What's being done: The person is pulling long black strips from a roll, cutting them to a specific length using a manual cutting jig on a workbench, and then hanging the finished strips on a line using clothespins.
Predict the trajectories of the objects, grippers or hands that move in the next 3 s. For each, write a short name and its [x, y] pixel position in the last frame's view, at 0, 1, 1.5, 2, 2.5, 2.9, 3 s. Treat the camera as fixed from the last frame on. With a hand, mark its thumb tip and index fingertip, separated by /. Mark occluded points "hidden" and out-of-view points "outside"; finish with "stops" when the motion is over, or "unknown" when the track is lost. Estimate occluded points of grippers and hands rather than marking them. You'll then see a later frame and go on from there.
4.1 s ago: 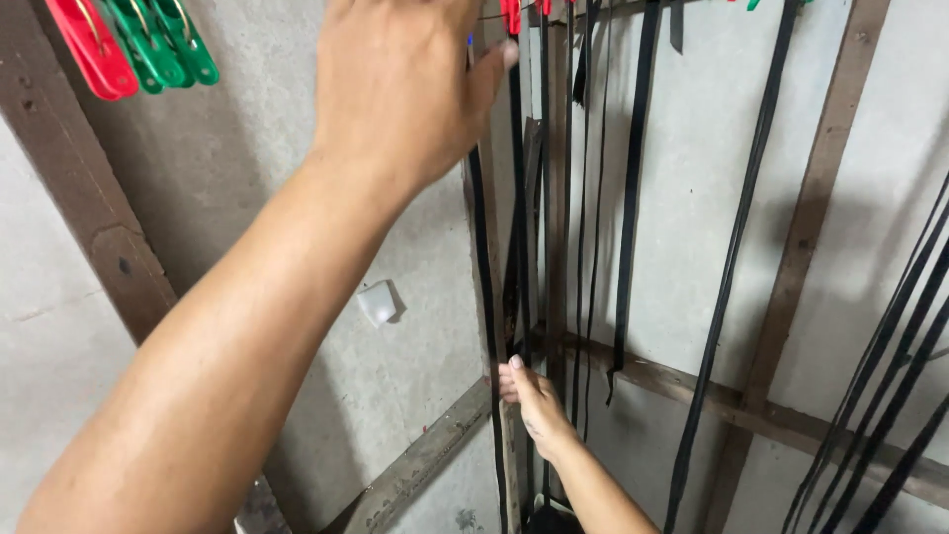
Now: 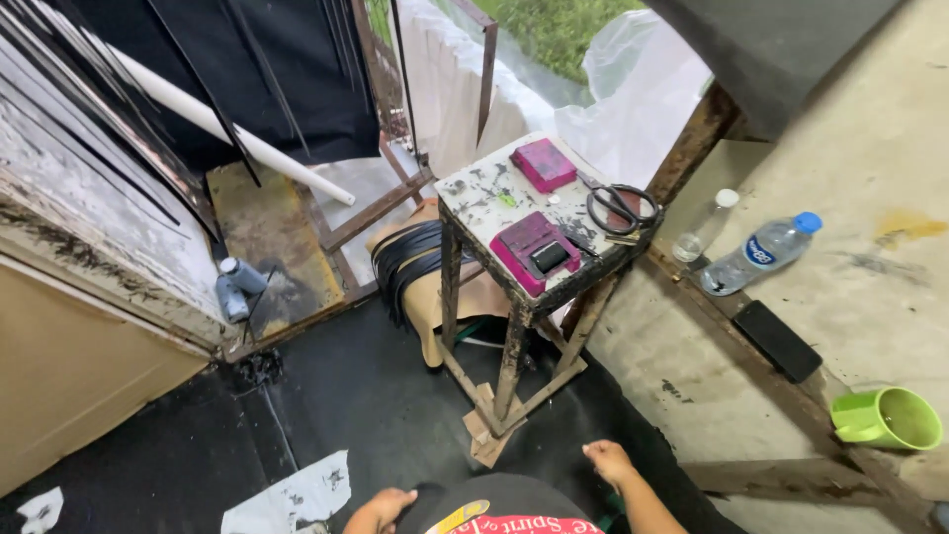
long black strip: hidden hidden hidden [437, 262] [430, 267] [439, 326] [446, 336]
left hand: [421, 488]/[416, 501] [440, 289]/[438, 276] [431, 278]/[432, 271] [431, 273]/[434, 275] [426, 278]/[426, 283] [436, 316]/[439, 314] [444, 320]/[451, 319]
right hand: [582, 446]/[583, 452] [526, 503]/[529, 516] [476, 515]/[474, 527] [453, 526]/outside [474, 491]/[476, 499] [452, 366]/[462, 355] [456, 370]/[454, 376]

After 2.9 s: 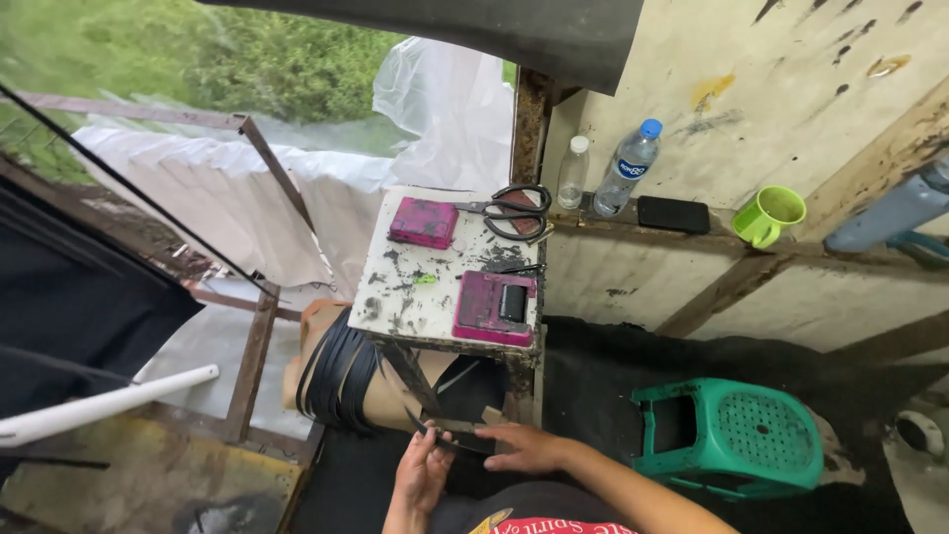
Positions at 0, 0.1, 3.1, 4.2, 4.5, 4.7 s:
long black strip: [442, 438] [457, 442] [643, 451] [479, 400] [439, 366] [435, 357]
right hand: [490, 463]/[483, 441] [496, 462]/[497, 467] [715, 329]/[707, 310] [585, 293]/[588, 286] [531, 297]/[526, 291] [521, 293]/[514, 289]

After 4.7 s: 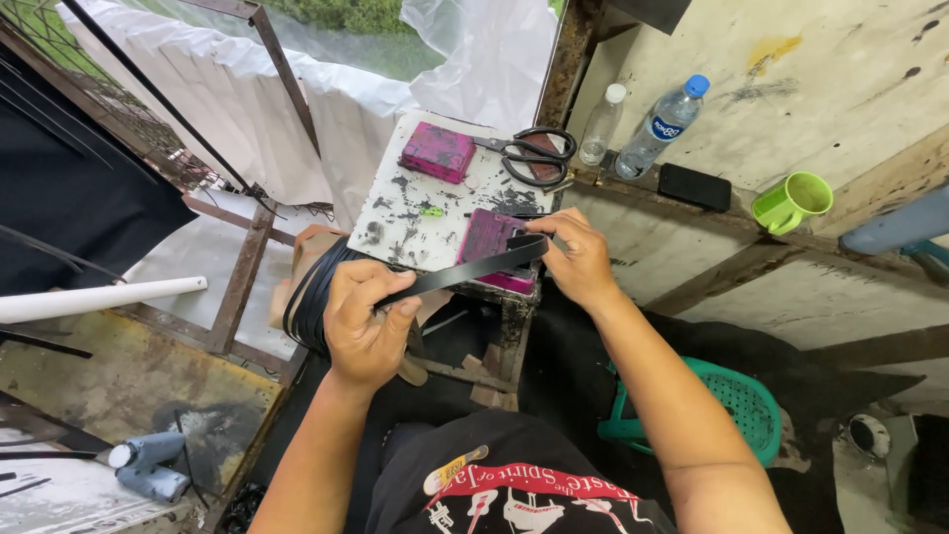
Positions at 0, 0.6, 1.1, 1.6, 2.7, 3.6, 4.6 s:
long black strip: [442, 277] [411, 268] [420, 276] [439, 228] [411, 196] [376, 190] [418, 214]
left hand: [412, 297]/[407, 276] [394, 279]/[377, 260] [393, 284]/[383, 264] [392, 227]/[396, 206] [347, 181]/[352, 172] [303, 173]/[312, 167] [366, 201]/[368, 200]
right hand: [535, 230]/[529, 224] [503, 259]/[498, 242] [514, 223]/[511, 207] [538, 220]/[538, 207] [531, 232]/[525, 223] [516, 236]/[506, 232] [533, 244]/[526, 243]

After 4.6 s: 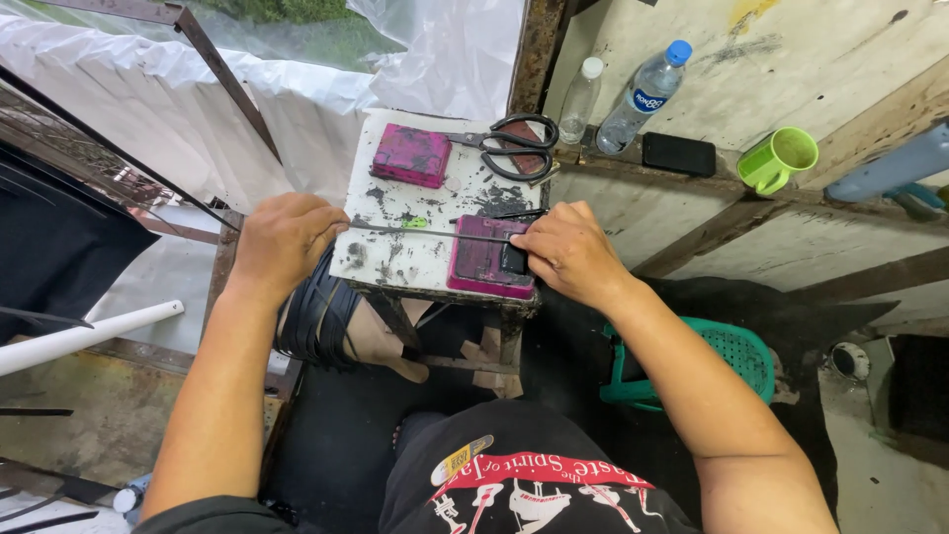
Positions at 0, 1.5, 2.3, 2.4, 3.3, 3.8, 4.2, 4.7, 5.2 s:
long black strip: [400, 230] [481, 238] [536, 246] [536, 246] [543, 249] [400, 241] [400, 238] [530, 241] [466, 248]
left hand: [341, 222]/[343, 220] [433, 228]/[429, 227] [499, 237]/[493, 235] [502, 238]/[497, 235] [528, 242]/[530, 239] [554, 246]/[554, 242] [545, 244]/[545, 241] [510, 236]/[511, 232] [421, 237]/[427, 229]
right hand: [526, 246]/[520, 246] [619, 259]/[608, 262] [679, 275]/[668, 274] [682, 275]/[671, 275] [584, 250]/[572, 249] [602, 257]/[594, 251] [592, 255]/[586, 251] [561, 245]/[554, 242] [538, 243]/[534, 246]

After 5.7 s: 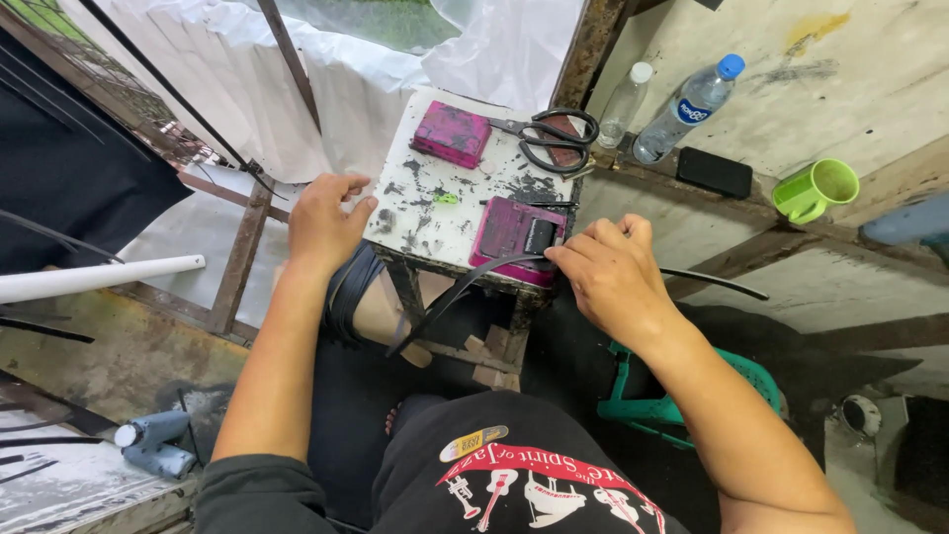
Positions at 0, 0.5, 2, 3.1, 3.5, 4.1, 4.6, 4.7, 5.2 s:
long black strip: [497, 264] [522, 262] [533, 304] [443, 367] [396, 330] [375, 282] [387, 275] [387, 269] [386, 259]
black-handled metal scissors: [543, 136] [543, 136] [543, 136] [552, 160] [346, 304] [363, 289] [360, 283] [357, 275] [358, 263]
left hand: [377, 207]/[374, 189] [498, 302]/[501, 258] [497, 290]/[498, 294] [429, 355]/[427, 357] [390, 359]/[383, 360] [370, 359]/[360, 364] [376, 362]/[371, 361] stops
right hand: [563, 256]/[561, 266] [586, 248]/[583, 258] [589, 296]/[589, 298] [551, 188]/[576, 185] [361, 294]/[358, 371] [371, 275]/[336, 304] [370, 269]/[331, 302] [370, 258]/[326, 291] [372, 242]/[326, 280]

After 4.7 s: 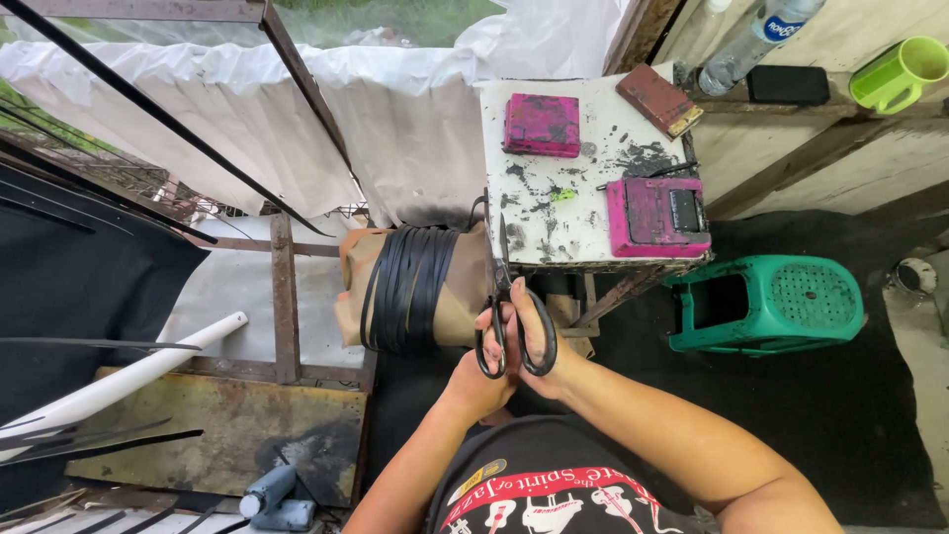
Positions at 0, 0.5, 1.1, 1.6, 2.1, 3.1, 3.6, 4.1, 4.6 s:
long black strip: [489, 279] [486, 269] [483, 258] [481, 249] [477, 249] [561, 360] [617, 352] [661, 341] [762, 307]
black-handled metal scissors: [509, 300] [508, 288] [504, 282] [505, 269] [501, 269] [734, 291] [679, 111] [678, 104] [725, 106]
left hand: [516, 375]/[504, 373] [518, 371]/[508, 374] [517, 367]/[510, 374] [520, 369]/[511, 379] [519, 371]/[510, 381] [554, 362]/[552, 361] [596, 348]/[591, 351] [639, 337]/[632, 337] [740, 299]/[736, 295]
right hand: [521, 280]/[479, 324] [518, 263]/[477, 313] [506, 259]/[473, 306] [508, 242]/[468, 292] [498, 244]/[471, 292] [723, 310]/[707, 279] [680, 129]/[687, 96] [678, 125]/[674, 110] [790, 296]/[768, 306]

